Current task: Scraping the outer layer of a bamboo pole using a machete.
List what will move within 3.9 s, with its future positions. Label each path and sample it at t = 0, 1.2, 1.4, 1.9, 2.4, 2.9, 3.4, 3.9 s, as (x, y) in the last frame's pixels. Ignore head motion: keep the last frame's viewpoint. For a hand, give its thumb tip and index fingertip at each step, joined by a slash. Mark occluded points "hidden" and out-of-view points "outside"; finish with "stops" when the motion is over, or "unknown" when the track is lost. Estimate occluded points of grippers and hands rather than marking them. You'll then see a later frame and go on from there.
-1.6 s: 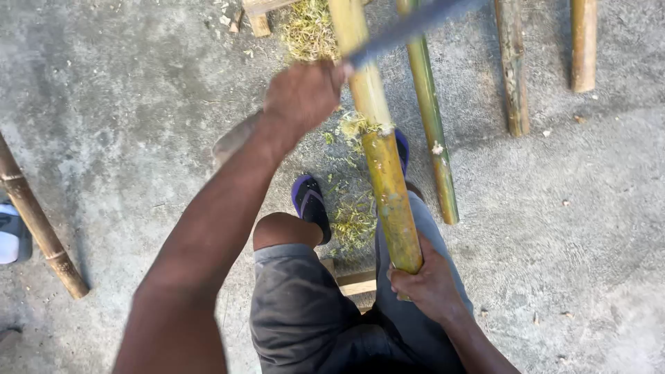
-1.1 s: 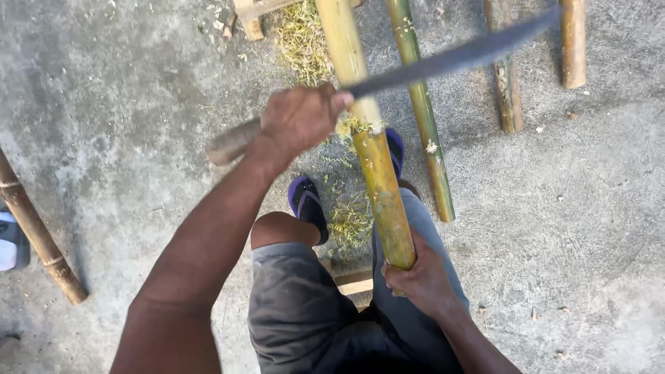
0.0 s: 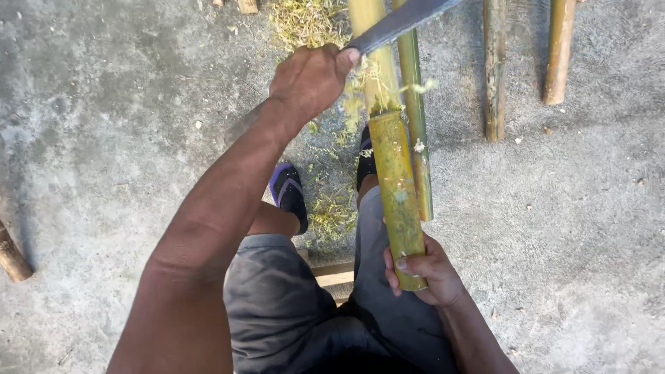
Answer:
machete with wooden handle: (376, 36) (372, 49) (386, 68) (374, 64) (395, 114) (356, 65) (384, 103) (371, 54)
partly scraped yellow-green bamboo pole: (387, 123) (379, 123) (382, 121) (379, 122) (381, 128) (372, 128) (375, 127) (376, 122)
left hand: (358, 57)/(338, 79) (349, 77)/(324, 90) (358, 94)/(333, 104) (331, 68)/(325, 99) (362, 131)/(336, 135) (330, 88)/(311, 100) (343, 95)/(326, 106) (351, 84)/(328, 99)
right hand: (403, 263)/(387, 223) (388, 257)/(385, 232) (391, 255)/(387, 230) (388, 259)/(385, 232) (387, 257)/(385, 234) (380, 257)/(383, 221) (379, 257)/(385, 216) (376, 251)/(383, 217)

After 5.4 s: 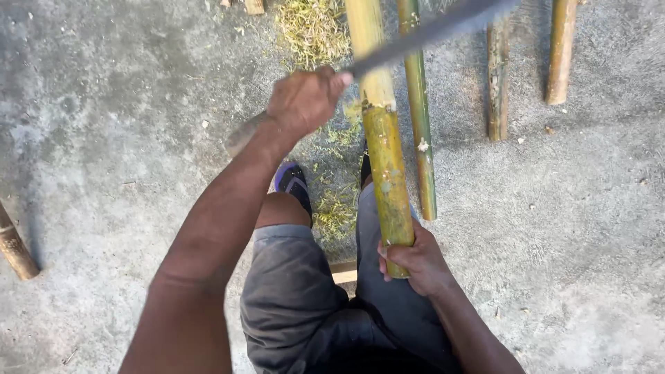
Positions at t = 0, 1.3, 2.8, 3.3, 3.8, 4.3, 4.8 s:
machete with wooden handle: (376, 59) (366, 95) (376, 72) (385, 64) (382, 87) (377, 59) (362, 42)
left hand: (351, 81)/(333, 87) (336, 118)/(326, 138) (342, 89)/(323, 109) (352, 81)/(322, 93) (353, 84)/(325, 88) (336, 68)/(314, 85) (345, 56)/(327, 73)
right hand: (387, 253)/(382, 223) (379, 238)/(381, 205) (376, 240)/(382, 209) (373, 241)/(377, 211) (376, 246)/(378, 210) (381, 243)/(378, 213) (383, 242)/(381, 217)

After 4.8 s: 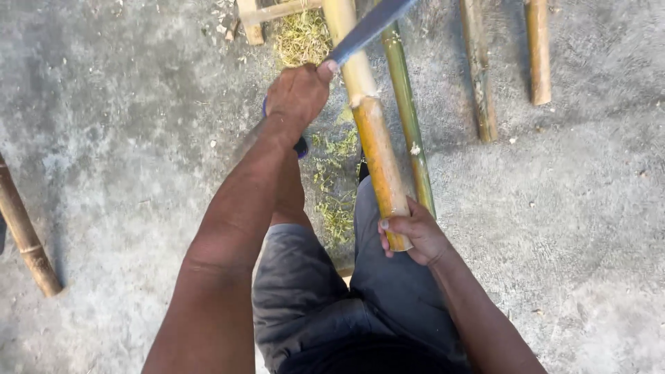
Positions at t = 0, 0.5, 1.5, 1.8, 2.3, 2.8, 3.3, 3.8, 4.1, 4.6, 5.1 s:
machete with wooden handle: (349, 46) (340, 47) (355, 61) (381, 94) (353, 68) (356, 66) (376, 110) (377, 83) (352, 48) (368, 101) (368, 125)
partly scraped yellow-green bamboo pole: (367, 108) (368, 110) (368, 112) (369, 117) (362, 118) (365, 119) (365, 123) (371, 110) stops
left hand: (334, 57)/(322, 77) (323, 62)/(310, 91) (334, 85)/(315, 103) (354, 104)/(331, 115) (338, 87)/(312, 102) (342, 87)/(314, 100) (346, 110)/(323, 123) (350, 98)/(333, 117) (327, 67)/(319, 88) (353, 108)/(326, 119) (351, 132)/(324, 146)

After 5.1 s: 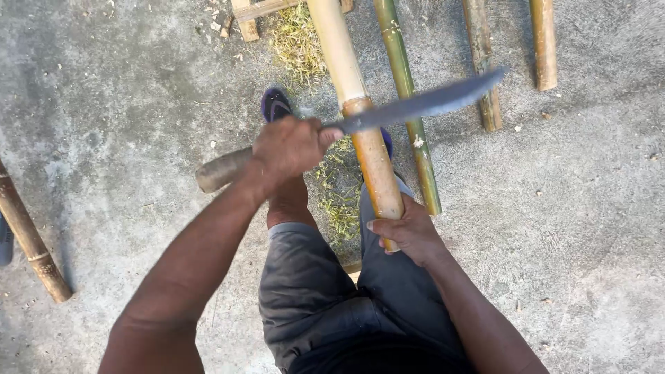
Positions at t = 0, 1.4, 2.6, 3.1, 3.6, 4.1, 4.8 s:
machete with wooden handle: (359, 123) (323, 30) (358, 71) (339, 46) (358, 78) (362, 78) (355, 58)
left hand: (341, 131)/(315, 146) (312, 42)/(296, 56) (339, 88)/(315, 99) (322, 59)/(307, 78) (335, 89)/(313, 107) (334, 96)/(321, 98) (336, 77)/(320, 88)
right hand: (369, 225)/(379, 201) (371, 228)/(382, 195) (373, 229)/(383, 194) (374, 226)/(380, 192) (370, 223)/(378, 192) (373, 225)/(381, 191) (385, 224)/(385, 201)

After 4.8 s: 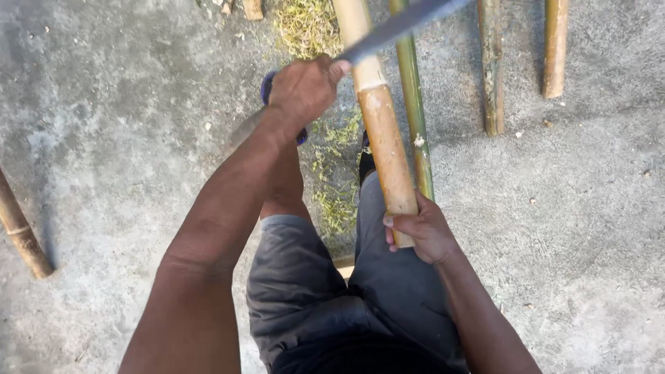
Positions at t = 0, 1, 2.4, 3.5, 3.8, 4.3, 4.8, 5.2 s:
machete with wooden handle: (368, 46) (362, 51) (369, 55) (374, 74) (328, 9) (329, 13) (363, 77) (352, 47)
left hand: (347, 65)/(329, 75) (342, 67)/(322, 85) (348, 66)/(326, 72) (348, 86)/(324, 92) (316, 24)/(301, 40) (317, 36)/(298, 56) (334, 72)/(311, 76) (340, 64)/(320, 76)
right hand: (386, 222)/(388, 197) (384, 222)/(390, 194) (374, 220)/(388, 188) (377, 219)/(388, 187) (383, 223)/(388, 194) (381, 219)/(389, 193) (375, 220)/(396, 182) (373, 219)/(394, 184)

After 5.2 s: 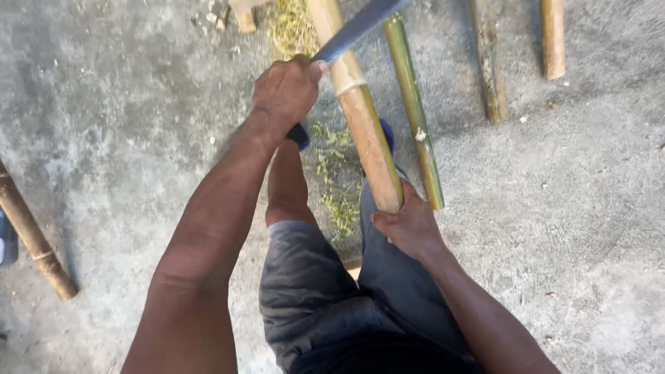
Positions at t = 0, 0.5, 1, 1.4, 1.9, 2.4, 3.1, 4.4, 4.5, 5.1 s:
machete with wooden handle: (341, 44) (357, 87) outside (367, 81) (324, 48) (321, 49) (353, 79) (347, 31) (353, 45) (351, 48)
left hand: (330, 63)/(313, 76) (336, 99)/(315, 102) (284, 6)/(279, 37) (337, 88)/(319, 101) (304, 67)/(294, 91) (314, 72)/(296, 83) (321, 82)/(303, 93) (323, 51)/(309, 65) (331, 67)/(314, 81) (328, 67)/(311, 78)
right hand: (375, 216)/(395, 180) (372, 218)/(402, 176) (376, 227)/(392, 188) (378, 222)/(394, 187) (386, 214)/(392, 177) (381, 220)/(392, 179) (378, 217)/(402, 168) (369, 225)/(380, 187) stops

